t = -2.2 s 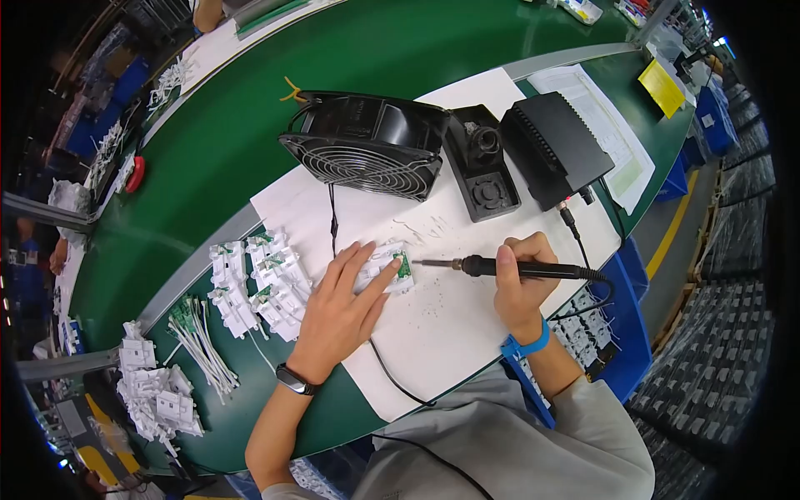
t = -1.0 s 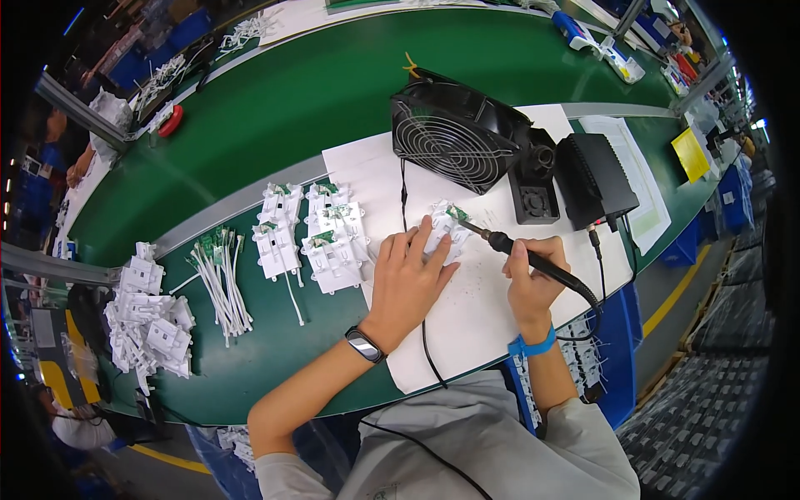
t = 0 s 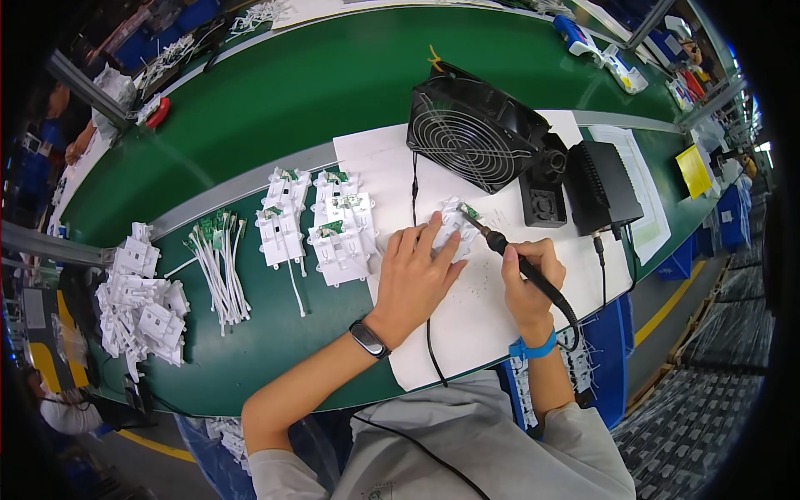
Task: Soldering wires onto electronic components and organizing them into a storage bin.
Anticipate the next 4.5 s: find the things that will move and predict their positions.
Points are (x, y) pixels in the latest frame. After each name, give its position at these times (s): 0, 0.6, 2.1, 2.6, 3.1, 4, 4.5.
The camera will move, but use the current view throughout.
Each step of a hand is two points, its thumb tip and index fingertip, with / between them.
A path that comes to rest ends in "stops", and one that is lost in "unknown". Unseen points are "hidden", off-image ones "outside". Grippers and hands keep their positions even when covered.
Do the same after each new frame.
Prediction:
black soldering iron: (512, 255) (533, 253) (599, 243) (571, 170) (570, 166) (563, 168) (563, 168)
white plastic housing with green board: (454, 230) (453, 230) (453, 232) (455, 232) (467, 231) (342, 246) (342, 246)
left hand: (458, 262)/(453, 235) (456, 262)/(452, 235) (453, 263)/(452, 236) (455, 263)/(453, 237) (465, 265)/(462, 237) (277, 299)/(232, 286) (203, 250)/(204, 255)
right hand: (503, 248)/(515, 250) (537, 248)/(540, 250) (614, 247)/(606, 250) (558, 163)/(562, 161) (558, 169)/(569, 149) (531, 264)/(528, 248) (358, 416)/(338, 420)

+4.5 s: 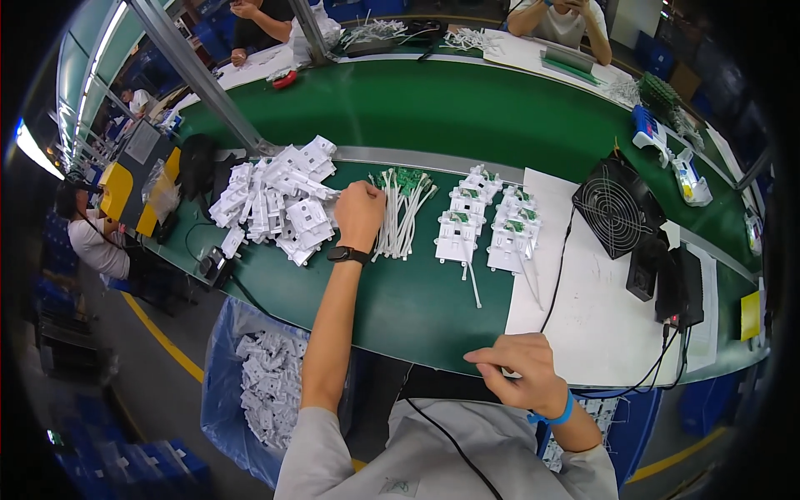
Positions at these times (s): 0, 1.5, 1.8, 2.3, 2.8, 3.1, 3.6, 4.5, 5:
black soldering iron: (662, 254) (662, 254) (662, 254) (662, 254) (662, 254) (662, 254) (662, 254) (666, 261) (672, 327)
white plastic housing: hidden (303, 171) (356, 148) (501, 237) (506, 262) (503, 274) (501, 266) (572, 291) (588, 279)
small green circuit board with white wire: (378, 190) (528, 293) (529, 289) (545, 262) (540, 283) (529, 289) (529, 271) (586, 290) (597, 279)
left hand: (375, 192)/(372, 196) (316, 192)/(309, 178) (332, 140)/(334, 135) (495, 242)/(485, 217) (506, 275)/(490, 258) (498, 296)/(491, 237) (509, 270)/(509, 250) (578, 288)/(586, 264) (588, 285)/(594, 250)
right hand: (480, 362)/(470, 354) (528, 288)/(511, 282) (534, 284)/(519, 264) (546, 259)/(545, 265) (538, 269)/(534, 267) (524, 289)/(525, 280) (542, 295)/(543, 281) (658, 254)/(662, 251) (666, 321)/(671, 315)

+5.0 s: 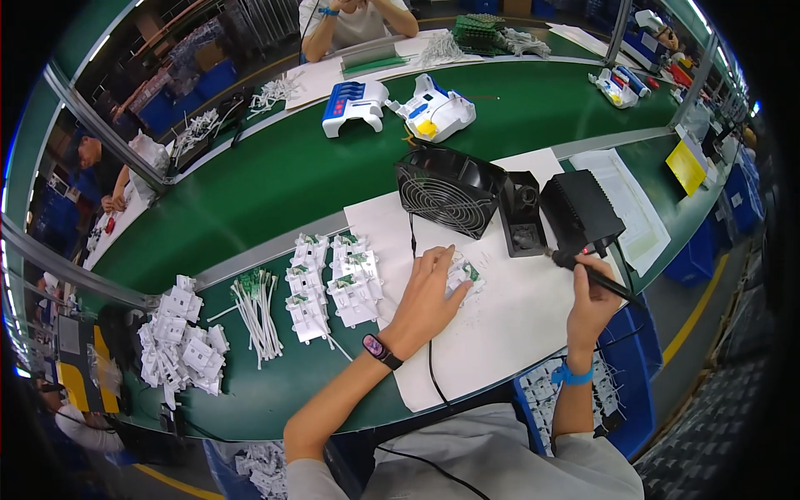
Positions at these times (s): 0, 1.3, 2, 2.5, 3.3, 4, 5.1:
black soldering iron: (585, 270) (532, 288) (534, 298) (541, 295) (531, 291) (520, 292) (532, 297)
white plastic housing: (460, 278) (453, 292) (446, 291) (445, 291) (461, 284) stops
left hand: (463, 283)/(451, 246) (446, 311)/(463, 282) (436, 308)/(459, 288) (435, 307)/(457, 287) (465, 315)/(463, 287) stops
right hand: (575, 267)/(578, 257) (530, 281)/(533, 284) (527, 291)/(532, 294) (537, 288)/(538, 292) (522, 284)/(535, 287) (511, 287)/(523, 289) (530, 289)/(542, 296)

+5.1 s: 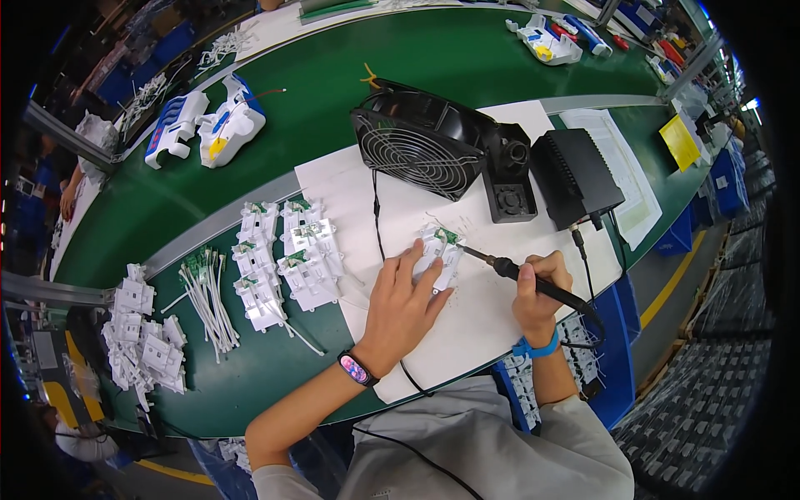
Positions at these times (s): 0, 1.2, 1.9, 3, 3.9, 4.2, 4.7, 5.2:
black soldering iron: (522, 275) (535, 156) (533, 164) stops
white plastic housing: (438, 256) (441, 255) (246, 317) (271, 337) stops
small green circuit board with white wire: (446, 236) (449, 236) (233, 293) (263, 318) stops
small green circuit board with white wire: hidden hidden hidden hidden (200, 254) (173, 269) (131, 349) (173, 347)
left hand: (441, 290)/(438, 261) (450, 288)/(441, 261) (264, 335)/(230, 320) (184, 345)/(152, 339) (162, 366)/(170, 366) (160, 357)/(167, 355) (149, 361)/(145, 344) (146, 370)/(138, 347)
right hand: (518, 263)/(530, 271) (518, 154)/(522, 146) (499, 258)/(492, 243) (313, 477)/(296, 465) (197, 258)/(198, 249) (171, 267)/(169, 256) (130, 351)/(132, 339) (171, 348)/(178, 340)

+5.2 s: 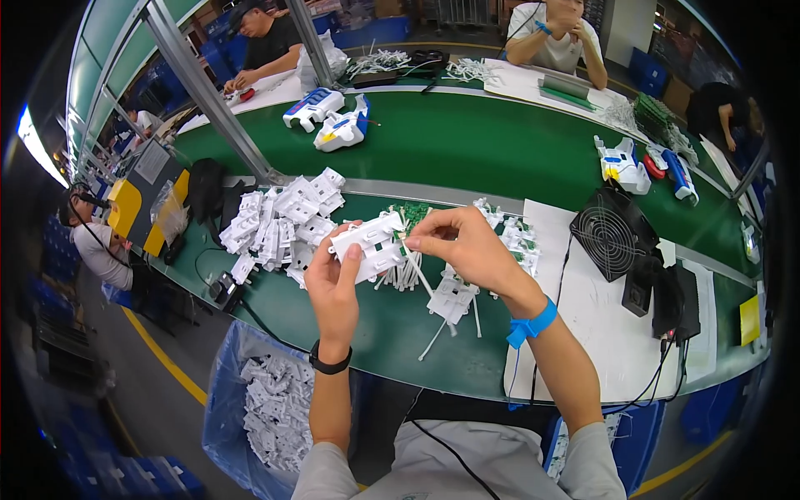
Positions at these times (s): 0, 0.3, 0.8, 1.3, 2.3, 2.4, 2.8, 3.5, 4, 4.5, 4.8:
black soldering iron: (660, 280) (660, 280) (660, 280) (660, 280) (661, 285) (663, 287) (670, 292) (648, 338) (640, 339) stops
white plastic housing: (369, 246) (402, 262) (429, 254) (562, 264) (598, 315) (597, 315) (600, 312) (603, 315) (598, 312) stops
small green circuit board with white wire: (405, 245) (429, 261) (444, 242) (559, 256) (593, 319) (593, 318) (594, 316) (593, 319) (589, 326) stops
left hand: (352, 244)/(352, 224) (379, 254)/(384, 239) (432, 242)/(428, 229) (558, 263)/(557, 239) (591, 322)/(598, 303) (590, 322)/(598, 303) (589, 318)/(598, 301) (572, 336)/(589, 301) (567, 338)/(591, 318) (566, 338)/(590, 319) unknown
right hand: (408, 244)/(410, 245) (431, 255)/(429, 250) (478, 242)/(476, 234) (591, 299)/(587, 298) (655, 269)/(657, 273) (657, 271)/(658, 274) (664, 274)/(663, 277) (655, 324)/(651, 334) (641, 328)/(643, 338) stops

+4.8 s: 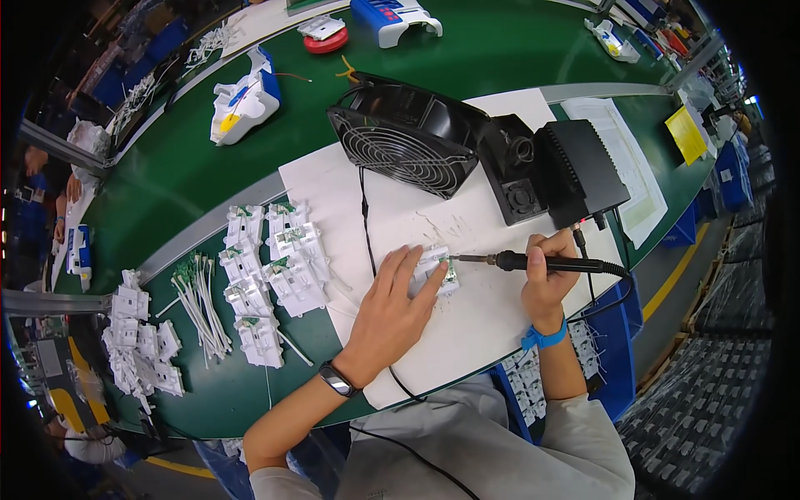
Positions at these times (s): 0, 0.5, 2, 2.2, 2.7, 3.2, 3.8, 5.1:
black soldering iron: (530, 262) (532, 268) (534, 277) (535, 277) (545, 262) (510, 278) (502, 282) (522, 281)
small green circuit board with white wire: (449, 271) (449, 269) (443, 272) (443, 272) (439, 255) (439, 249) stops
right hand: (528, 245)/(539, 256) (531, 252)/(541, 261) (527, 262)/(535, 272) (524, 263)/(534, 274) (544, 245)/(549, 254) (491, 271)/(506, 268) (491, 270)/(506, 272) (523, 265)/(533, 273)

